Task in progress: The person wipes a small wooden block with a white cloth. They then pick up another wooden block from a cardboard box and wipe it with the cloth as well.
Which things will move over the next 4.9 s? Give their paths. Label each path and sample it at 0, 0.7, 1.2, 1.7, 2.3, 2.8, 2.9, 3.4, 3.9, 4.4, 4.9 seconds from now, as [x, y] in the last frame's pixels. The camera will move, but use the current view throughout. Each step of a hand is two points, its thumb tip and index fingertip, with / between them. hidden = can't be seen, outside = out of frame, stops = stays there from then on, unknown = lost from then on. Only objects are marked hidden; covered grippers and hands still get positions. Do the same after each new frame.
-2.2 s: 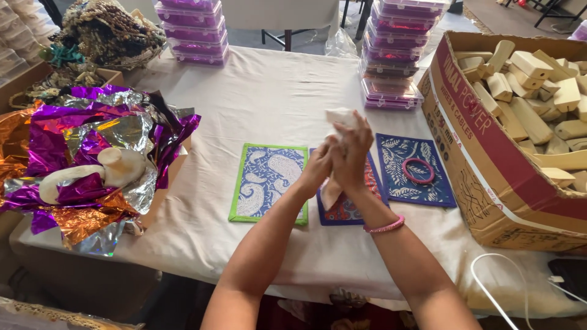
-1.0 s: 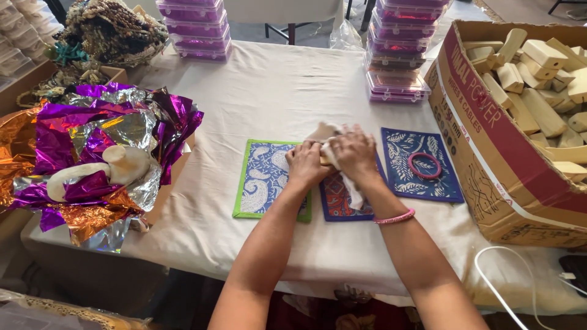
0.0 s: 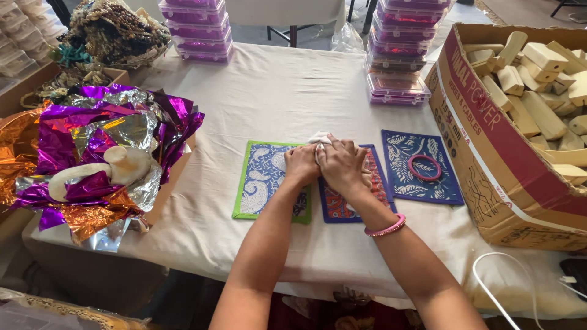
small wooden block: hidden [321, 158] [344, 161] [329, 149] [317, 137] [325, 136] [311, 129] [343, 151] [324, 143] [334, 154] [328, 156]
white cloth: [324, 145] [336, 167] [357, 181] [350, 139] [347, 137] [349, 154] [332, 137] [360, 156] [350, 183] [348, 148] [349, 174]
left hand: [331, 167]/[324, 150] [335, 172]/[323, 151] [349, 174]/[340, 145] [333, 132]/[331, 125] [306, 126]/[322, 122] [314, 126]/[322, 121] [308, 126]/[318, 123] [345, 161]/[336, 126] [328, 134]/[308, 120] [336, 137]/[339, 133] [326, 173]/[321, 137]
right hand: [322, 149]/[327, 145] [327, 147]/[335, 145] [351, 134]/[355, 134] [351, 131]/[348, 121] [338, 139]/[338, 129] [351, 129]/[354, 116] [331, 141]/[332, 121] [357, 125]/[365, 107] [338, 140]/[337, 135] [350, 126]/[346, 120] [341, 138]/[344, 129]

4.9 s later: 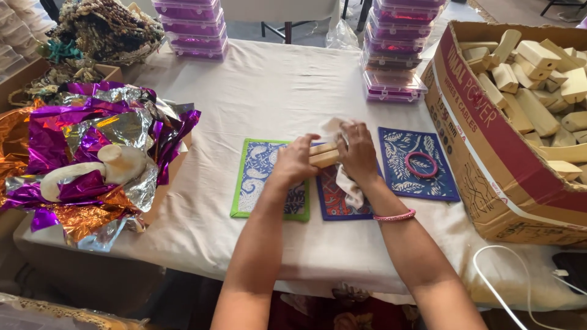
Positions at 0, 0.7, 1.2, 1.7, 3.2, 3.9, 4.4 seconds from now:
small wooden block: [325, 154] [317, 152] [323, 152] [331, 150] [342, 151] [341, 141] [324, 125]
white cloth: [346, 172] [343, 170] [343, 179] [351, 164] [347, 158] [352, 148] [339, 162]
left hand: [323, 172]/[318, 135] [326, 168]/[304, 112] [325, 167]/[303, 111] [330, 170]/[316, 119] [338, 142]/[348, 146] [331, 135]/[342, 132] [328, 140]/[324, 124]
right hand: [338, 137]/[341, 127] [329, 137]/[332, 127] [341, 138]/[342, 131] [363, 129]/[363, 132] [349, 131]/[358, 113] [359, 123]/[371, 107] [337, 143]/[344, 124]

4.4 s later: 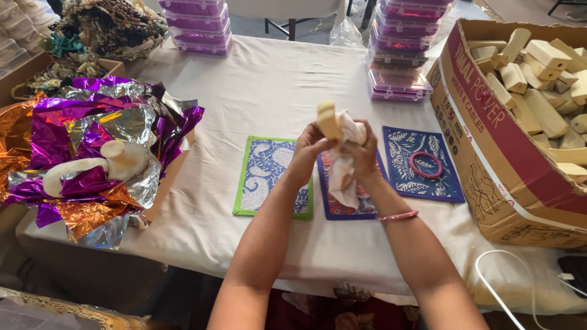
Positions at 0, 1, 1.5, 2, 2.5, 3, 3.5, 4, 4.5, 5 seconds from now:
small wooden block: [329, 124] [342, 140] [347, 148] [349, 150] stops
white cloth: [345, 160] [343, 166] [374, 161] stops
dark blue leaf-print mat: [422, 164] [422, 164] [422, 164] [422, 164] [426, 157] [434, 158] stops
left hand: [333, 138]/[329, 122] [333, 166]/[323, 118] [334, 164]/[323, 119] [340, 165]/[330, 129] [344, 167]/[333, 134] [341, 168]/[337, 142] [343, 168]/[336, 143] [342, 167]/[334, 139] [430, 186]/[444, 177] [428, 198]/[426, 196]
right hand: [342, 142]/[348, 123] [328, 149]/[331, 131] [373, 117]/[389, 102] [446, 211]/[441, 205] [459, 197]/[455, 186] [450, 198]/[448, 194] [456, 188]/[456, 183] [459, 200]/[455, 190] [451, 196]/[451, 194] [457, 200]/[457, 198]

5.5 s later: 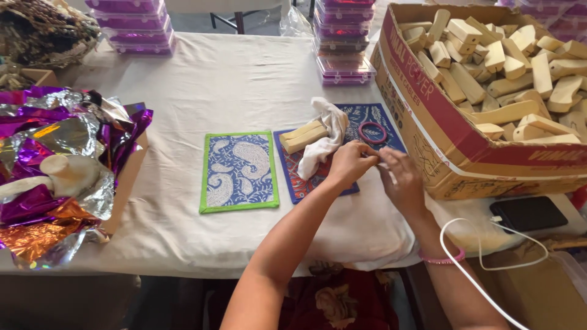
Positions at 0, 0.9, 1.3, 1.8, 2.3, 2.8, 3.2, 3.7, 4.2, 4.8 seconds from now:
small wooden block: [304, 137] [310, 132] [305, 134] [307, 134] [308, 134] [308, 134] [303, 125] [297, 115] [290, 104] [274, 118]
white cloth: [327, 137] [327, 137] [318, 144] [326, 153] [325, 153] [323, 156] [309, 149] [291, 118] [284, 118] [303, 128]
left hand: [377, 159]/[376, 156] [309, 149]/[300, 120] [306, 147]/[287, 104] [307, 147]/[284, 99] [307, 147]/[288, 99] [307, 147]/[295, 101] [300, 142]/[299, 125] [280, 113]/[293, 108] [283, 120]/[298, 113] [267, 115]/[279, 112]
right hand: [383, 164]/[383, 151] [322, 107]/[312, 95] [318, 118]/[316, 111] [331, 109]/[330, 109] [331, 115]/[334, 113] [318, 117]/[322, 119] [306, 118]/[309, 112] [278, 132]/[279, 110] [280, 140]/[282, 122] [290, 132]/[289, 121]

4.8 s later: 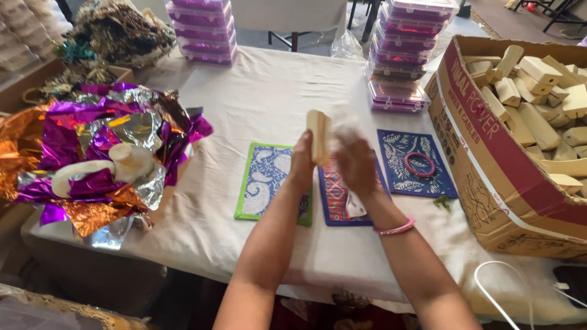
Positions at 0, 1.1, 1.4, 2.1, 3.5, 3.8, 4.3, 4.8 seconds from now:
small wooden block: [318, 137] [342, 160] [341, 159] [339, 159] [347, 152] [345, 149] [341, 143] [332, 155]
white cloth: [348, 151] [359, 182] [350, 165] [357, 182] [358, 180] [340, 157] [345, 166] [354, 180]
left hand: [312, 134]/[324, 131] [340, 171]/[335, 137] [334, 166]/[321, 122] [337, 171]/[323, 122] [348, 155]/[338, 128] [332, 142]/[342, 137] [331, 140]/[337, 134] [342, 169]/[329, 144]
right hand: [335, 154]/[335, 143] [357, 149]/[356, 143] [331, 150]/[332, 145] [352, 144]/[354, 143] [369, 134]/[366, 131] [336, 153]/[334, 132] [350, 136]/[355, 128] [348, 158]/[344, 141]

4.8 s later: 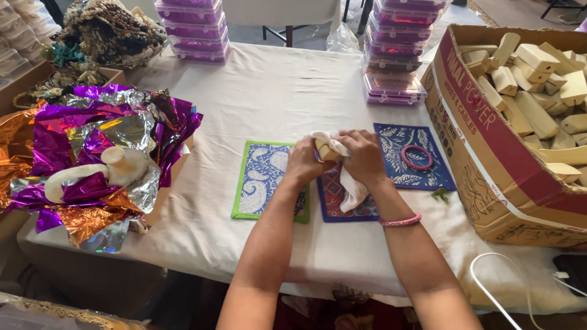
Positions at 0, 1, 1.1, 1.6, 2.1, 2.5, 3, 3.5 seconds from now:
small wooden block: [326, 150] [329, 158] [337, 155] [329, 154] [323, 152] [327, 152] [332, 153] [338, 153]
white cloth: [349, 175] [350, 182] [356, 176] [348, 172] [343, 175] [322, 156] [327, 156] [356, 151]
left hand: [337, 164]/[323, 139] [333, 172]/[319, 151] [333, 173]/[320, 151] [338, 172]/[319, 149] [336, 163]/[321, 150] [308, 130]/[326, 127] [325, 138]/[327, 122] [337, 134]/[341, 126]
right hand: [342, 153]/[337, 136] [339, 144]/[342, 140] [360, 138]/[360, 133] [344, 137]/[348, 134] [330, 140]/[335, 139] [304, 156]/[304, 130] [308, 153]/[320, 126] [363, 132]/[350, 127]

